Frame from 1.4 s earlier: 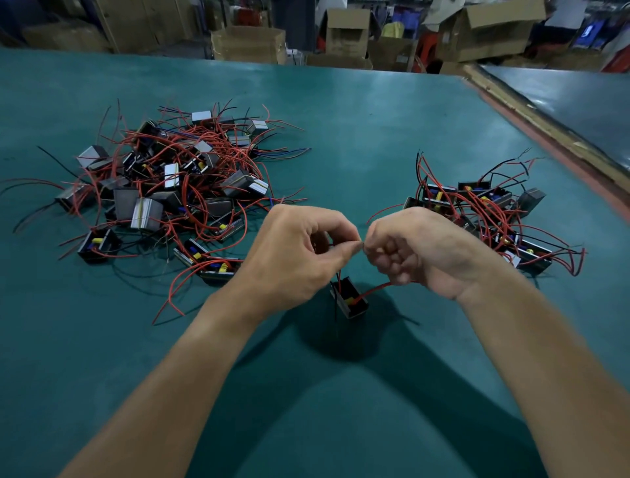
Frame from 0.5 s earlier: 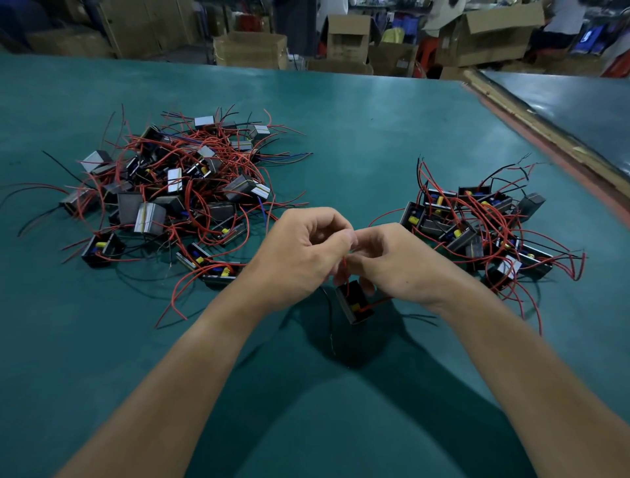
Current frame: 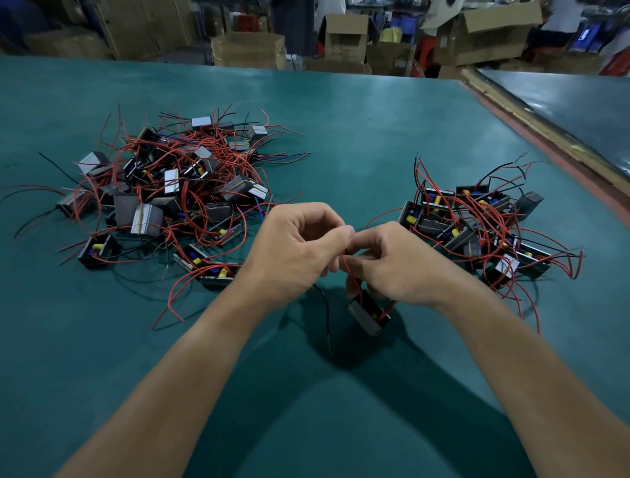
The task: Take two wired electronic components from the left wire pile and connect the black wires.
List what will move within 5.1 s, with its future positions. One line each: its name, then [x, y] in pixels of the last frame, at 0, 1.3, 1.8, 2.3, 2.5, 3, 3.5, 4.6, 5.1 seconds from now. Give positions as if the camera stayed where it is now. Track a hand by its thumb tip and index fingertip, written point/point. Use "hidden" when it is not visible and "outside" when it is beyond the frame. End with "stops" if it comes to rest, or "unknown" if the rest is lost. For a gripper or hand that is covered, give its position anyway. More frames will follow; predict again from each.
black box component with red and black wires: hidden [292, 284] [287, 300] [287, 307] [290, 313] [283, 290] [286, 298] [290, 300] [290, 302]
left hand: [347, 229]/[344, 247] [345, 248]/[325, 255] [331, 248]/[337, 272] [370, 238]/[316, 283] [366, 301]/[316, 303] [315, 214]/[319, 232] [304, 254]/[336, 229] [358, 256]/[346, 246] [349, 250]/[348, 254]
right hand: [335, 254]/[336, 275] [352, 231]/[349, 249] [352, 236]/[350, 255] [351, 236]/[350, 253] [350, 235]/[348, 252] [356, 234]/[352, 249] [348, 239]/[344, 246] [348, 241]/[348, 244] [364, 253]/[354, 245]

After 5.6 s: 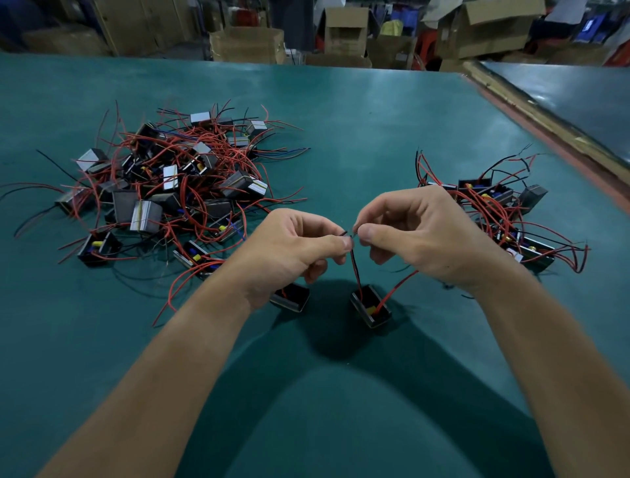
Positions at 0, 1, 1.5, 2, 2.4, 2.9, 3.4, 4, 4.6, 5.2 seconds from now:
black box component with red and black wires: [371, 306] [370, 306] [369, 306] [370, 308] [366, 310] [363, 313] stops
black box component with red and black wires: [290, 298] [291, 296] [295, 300] [297, 301] [294, 302] [294, 306] [294, 306] [297, 311] [294, 306] [292, 307]
left hand: [349, 244]/[348, 253] [335, 229]/[339, 231] [353, 237]/[360, 248] [359, 236]/[360, 255] [355, 247]/[357, 261] [358, 247]/[362, 268] [349, 245]/[349, 267] [352, 244]/[346, 265] [350, 235]/[351, 261] [349, 240]/[345, 270]
right hand: [357, 230]/[358, 234] [353, 234]/[344, 235] [347, 232]/[349, 233] [348, 230]/[352, 228] [352, 230]/[349, 212] [356, 234]/[355, 216] [356, 240]/[353, 235] [354, 238]/[359, 253] [354, 234]/[358, 243] [352, 247]/[347, 246]

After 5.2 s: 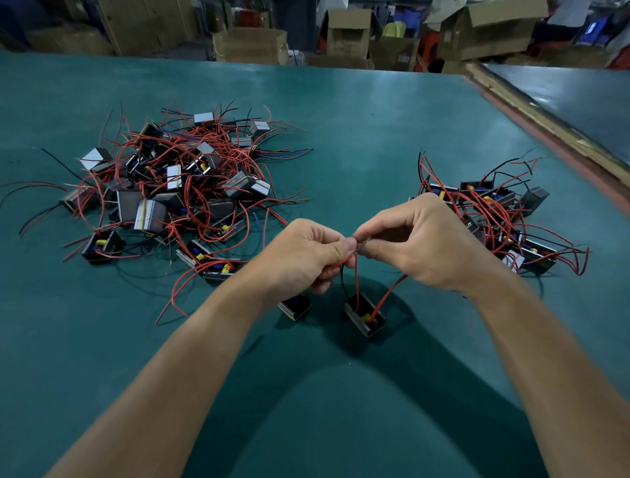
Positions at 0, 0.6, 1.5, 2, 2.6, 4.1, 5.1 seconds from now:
left hand: [352, 241]/[347, 270] [351, 241]/[350, 269] [344, 242]/[351, 270] [345, 242]/[350, 267] [344, 240]/[349, 266] [344, 242]/[352, 253] [352, 242]/[355, 242]
right hand: [355, 247]/[350, 247] [355, 235]/[354, 236] [351, 242]/[350, 241] [354, 246]/[348, 245] [352, 242]/[349, 245] [358, 234]/[357, 225] [357, 242]/[357, 242]

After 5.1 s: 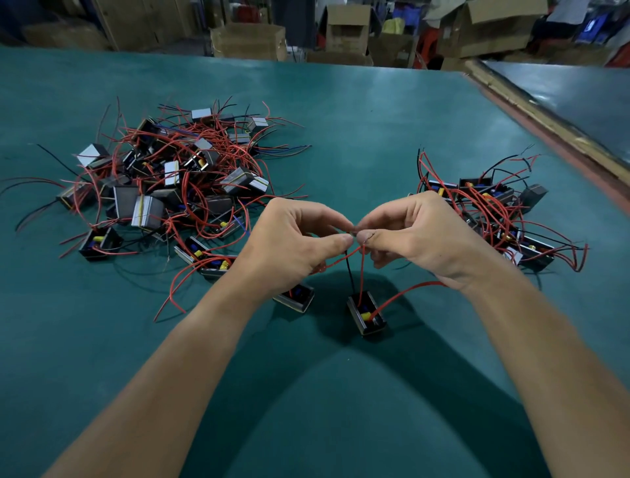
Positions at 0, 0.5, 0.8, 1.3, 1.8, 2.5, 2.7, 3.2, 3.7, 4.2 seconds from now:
black box component with red and black wires: [366, 313] [366, 309] [366, 309] [367, 311] [365, 307] [362, 308] [360, 308] [365, 321] [357, 315] [357, 326]
black box component with red and black wires: [295, 297] [294, 298] [293, 297] [297, 300] [294, 298] [298, 300] [296, 299] [301, 311] [292, 301] [300, 308]
left hand: [351, 238]/[353, 238] [344, 232]/[343, 241] [343, 233]/[343, 242] [347, 234]/[346, 247] [343, 233]/[344, 244] [342, 231]/[346, 243] [340, 231]/[345, 245] [354, 251]/[354, 256] [347, 240]/[352, 253] [356, 248]/[359, 260]
right hand: [355, 238]/[355, 238] [351, 239]/[350, 231] [353, 236]/[350, 227] [356, 227]/[360, 235] [355, 232]/[356, 242] [353, 237]/[354, 238] [350, 235]/[352, 242] [356, 252]/[368, 263] [355, 238]/[352, 234] [357, 239]/[368, 251]

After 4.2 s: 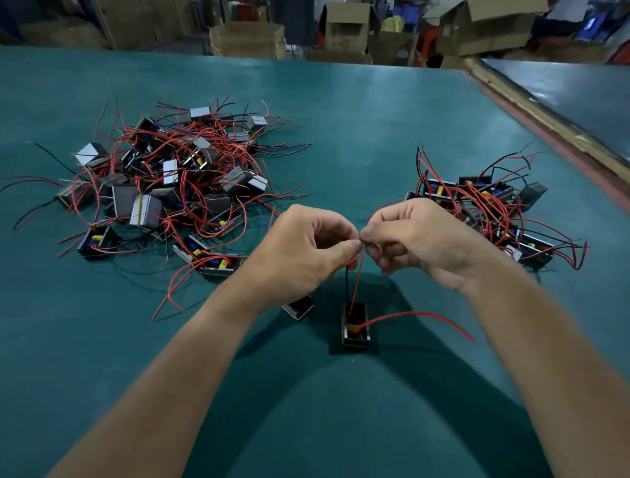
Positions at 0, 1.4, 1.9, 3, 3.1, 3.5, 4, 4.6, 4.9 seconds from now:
black box component with red and black wires: [355, 324] [350, 314] [343, 313] [347, 318] [345, 318] [343, 312] [344, 315] [341, 310] [341, 310]
black box component with red and black wires: [298, 306] [296, 302] [287, 297] [300, 306] [295, 303] [292, 300] stops
left hand: [354, 246]/[358, 258] [348, 231]/[350, 245] [342, 236]/[345, 251] [355, 238]/[356, 250] [348, 235]/[351, 247] [344, 233]/[348, 247] [352, 233]/[350, 246] [340, 227]/[343, 241] [340, 239]/[342, 249]
right hand: [356, 237]/[366, 249] [354, 240]/[358, 233] [354, 242]/[345, 237] [356, 240]/[364, 245] [352, 231]/[358, 237] [351, 228]/[354, 237] [349, 235]/[355, 250] [344, 243]/[348, 233] [349, 231]/[353, 240]

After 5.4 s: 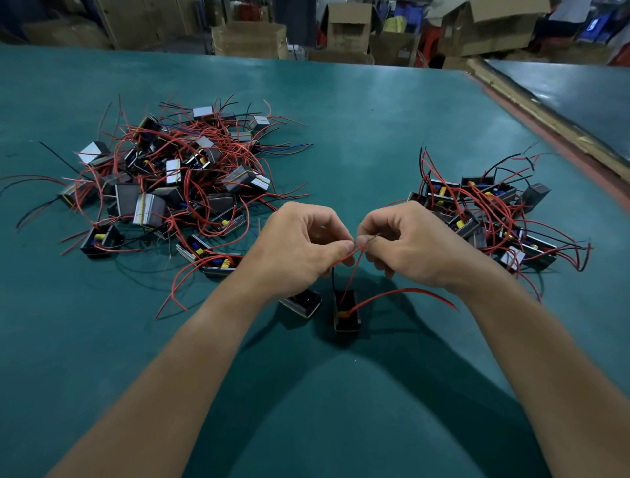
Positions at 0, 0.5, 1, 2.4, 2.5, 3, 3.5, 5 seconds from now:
black box component with red and black wires: [345, 311] [348, 306] [334, 282] [468, 164] [466, 182] stops
black box component with red and black wires: [301, 303] [301, 299] [294, 293] [496, 174] [498, 187] stops
black box component with yellow part and wires: [220, 265] [220, 265] [220, 265] [220, 265] [220, 265] [209, 259] hidden [348, 234]
black box component with blue part and wires: [195, 249] [195, 249] [195, 249] [195, 249] [195, 249] [195, 249] [195, 249] [251, 217]
left hand: [349, 246]/[348, 253] [349, 228]/[342, 241] [329, 210]/[331, 216] [307, 223]/[317, 215] [300, 219]/[312, 213] [286, 197]/[242, 189] [297, 213]/[304, 215] [300, 258]/[317, 217]
right hand: [355, 237]/[362, 255] [365, 221]/[355, 237] [322, 296]/[314, 263] [469, 159]/[499, 155] [460, 170]/[525, 149] [369, 205]/[363, 199] [328, 261]/[323, 266] [348, 224]/[350, 240]

